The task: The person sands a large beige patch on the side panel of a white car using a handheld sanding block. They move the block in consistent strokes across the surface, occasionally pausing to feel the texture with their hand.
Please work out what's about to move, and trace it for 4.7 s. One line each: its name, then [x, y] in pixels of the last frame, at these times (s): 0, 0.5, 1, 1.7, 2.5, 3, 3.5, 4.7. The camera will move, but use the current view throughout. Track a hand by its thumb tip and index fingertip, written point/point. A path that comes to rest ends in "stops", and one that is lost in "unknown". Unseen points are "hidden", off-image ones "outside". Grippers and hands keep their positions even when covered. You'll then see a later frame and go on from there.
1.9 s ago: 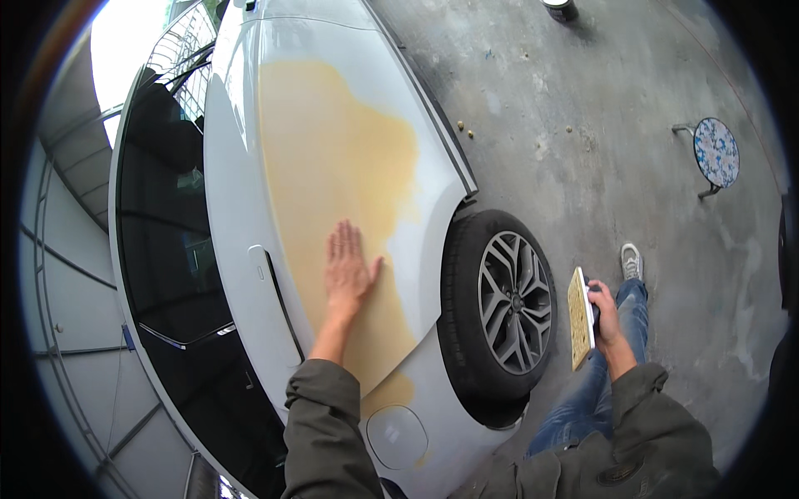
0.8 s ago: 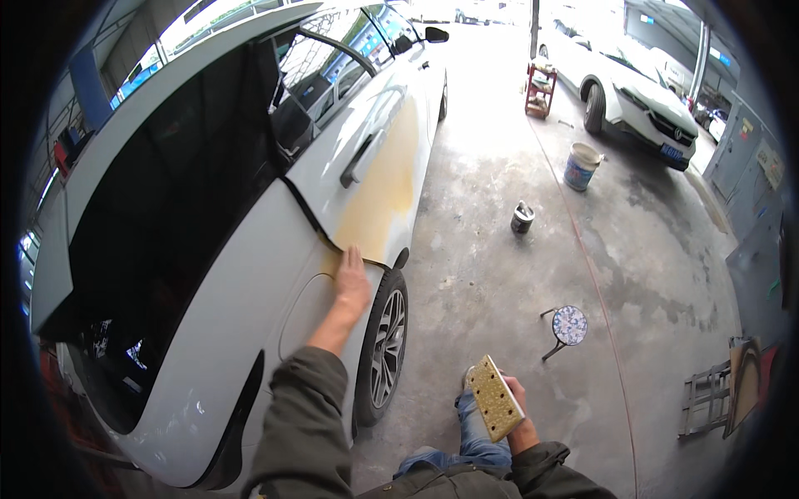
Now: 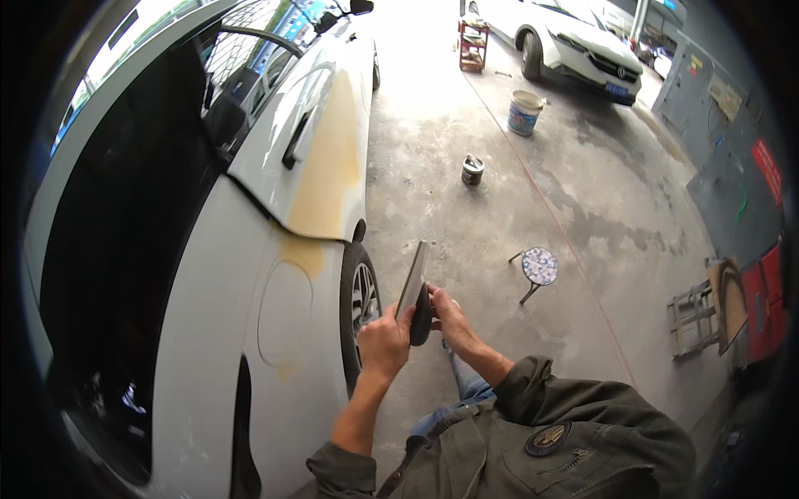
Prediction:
white sanding block with black handle: [417, 297] [363, 208] [335, 182] [338, 179] [331, 174] stops
left hand: [412, 306]/[401, 313] [304, 115]/[299, 110] [282, 109]/[275, 100] [281, 110]/[273, 99] unknown
right hand: [434, 290]/[415, 290] [363, 203]/[370, 204] [336, 180]/[342, 179] [333, 178]/[342, 178] [325, 175]/[337, 173] stops

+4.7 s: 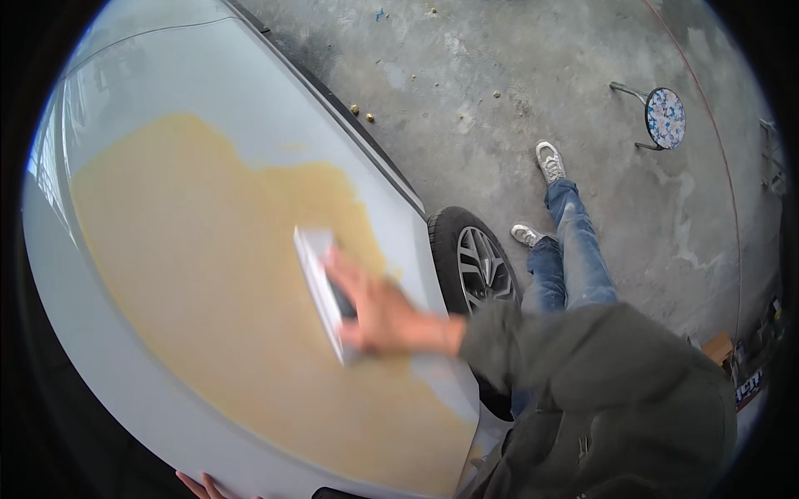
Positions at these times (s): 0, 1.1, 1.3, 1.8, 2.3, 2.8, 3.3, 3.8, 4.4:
white sanding block with black handle: [328, 293] [295, 237] [321, 325] [291, 279] [250, 196] [221, 165] [226, 171] [265, 215] [319, 320]
left hand: [259, 495]/[200, 474] [265, 497]/[203, 475] [270, 498]/[208, 480] outside/[208, 483] outside/[208, 482] outside/[211, 484] outside/[212, 486] [264, 496]/[209, 482] outside/[210, 483]
right hand: [343, 323]/[329, 257] [313, 280]/[287, 214] [352, 354]/[302, 298] [319, 298]/[272, 239] [269, 222]/[238, 163] [243, 193]/[212, 141] [250, 201]/[215, 147] [282, 258]/[262, 190] [331, 340]/[313, 269]

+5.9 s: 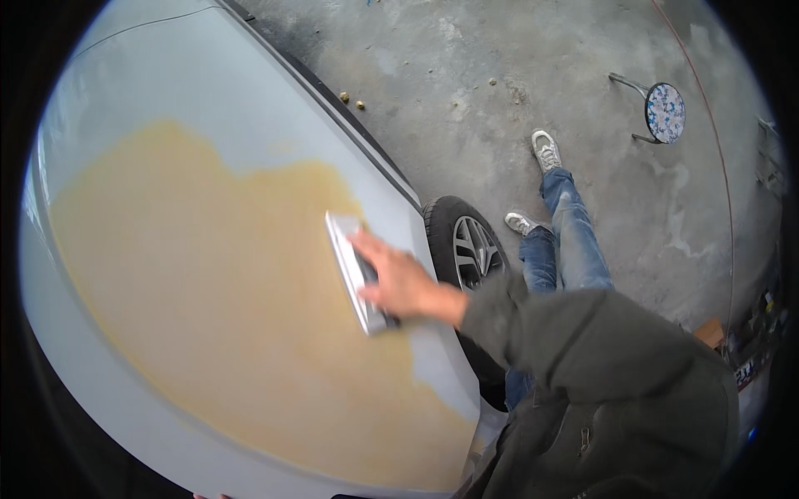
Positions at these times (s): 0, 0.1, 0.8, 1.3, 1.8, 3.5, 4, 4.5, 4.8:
white sanding block with black handle: [362, 273] [365, 257] [378, 280] [367, 316] [337, 271] [343, 347] [334, 320] [362, 348] [344, 237]
right hand: [369, 298]/[355, 241] [368, 285]/[359, 231] [386, 299]/[371, 244] [375, 330]/[358, 270] [345, 284]/[327, 225] [355, 355]/[315, 303] [354, 336]/[314, 281] [383, 369]/[348, 313] [345, 253]/[336, 202]

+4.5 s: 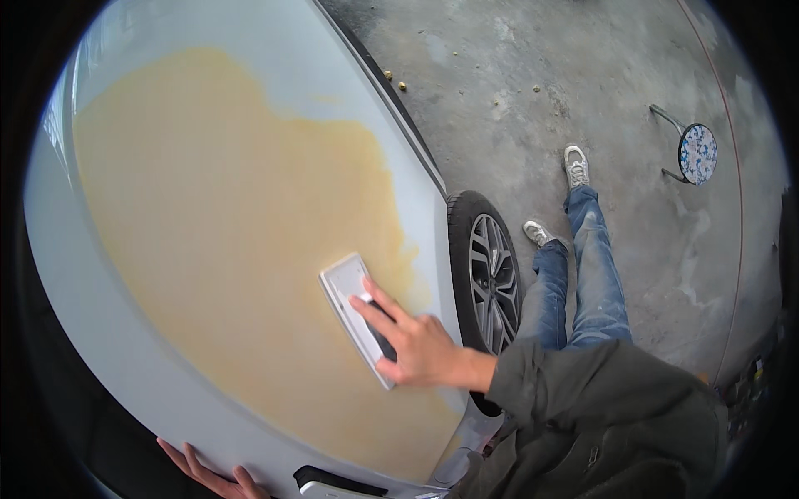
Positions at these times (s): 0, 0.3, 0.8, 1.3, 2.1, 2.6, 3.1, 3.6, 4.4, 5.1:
white sanding block with black handle: [362, 321] [367, 204] [298, 220] [282, 209] [318, 327] [315, 398] [313, 383] [297, 292] [489, 194] [683, 225]
yellow perforated sandpaper sheet: hidden hidden hidden hidden hidden hidden hidden hidden [478, 191] [675, 219]
right hand: [379, 348]/[355, 281] [365, 220]/[366, 168] [306, 251]/[298, 182] [284, 234]/[282, 166] [342, 348]/[299, 290] [330, 411]/[278, 361] [343, 401]/[290, 361] [311, 313]/[281, 247] [531, 170]/[500, 179] [698, 235]/[673, 193]

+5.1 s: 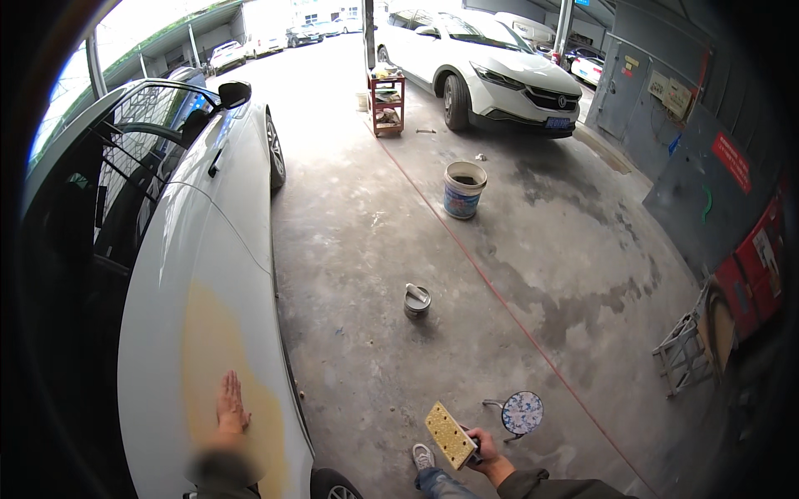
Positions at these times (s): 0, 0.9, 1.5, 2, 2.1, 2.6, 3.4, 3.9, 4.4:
white sanding block with black handle: [456, 437] outside outside outside outside outside outside outside outside
yellow perforated sandpaper sheet: [448, 435] outside outside outside outside outside outside outside outside
left hand: [246, 413]/[236, 380] outside outside outside outside outside outside outside outside
right hand: [465, 435]/[445, 425] outside [493, 495]/outside [492, 495]/outside [484, 497]/outside outside outside outside [471, 492]/[448, 496]

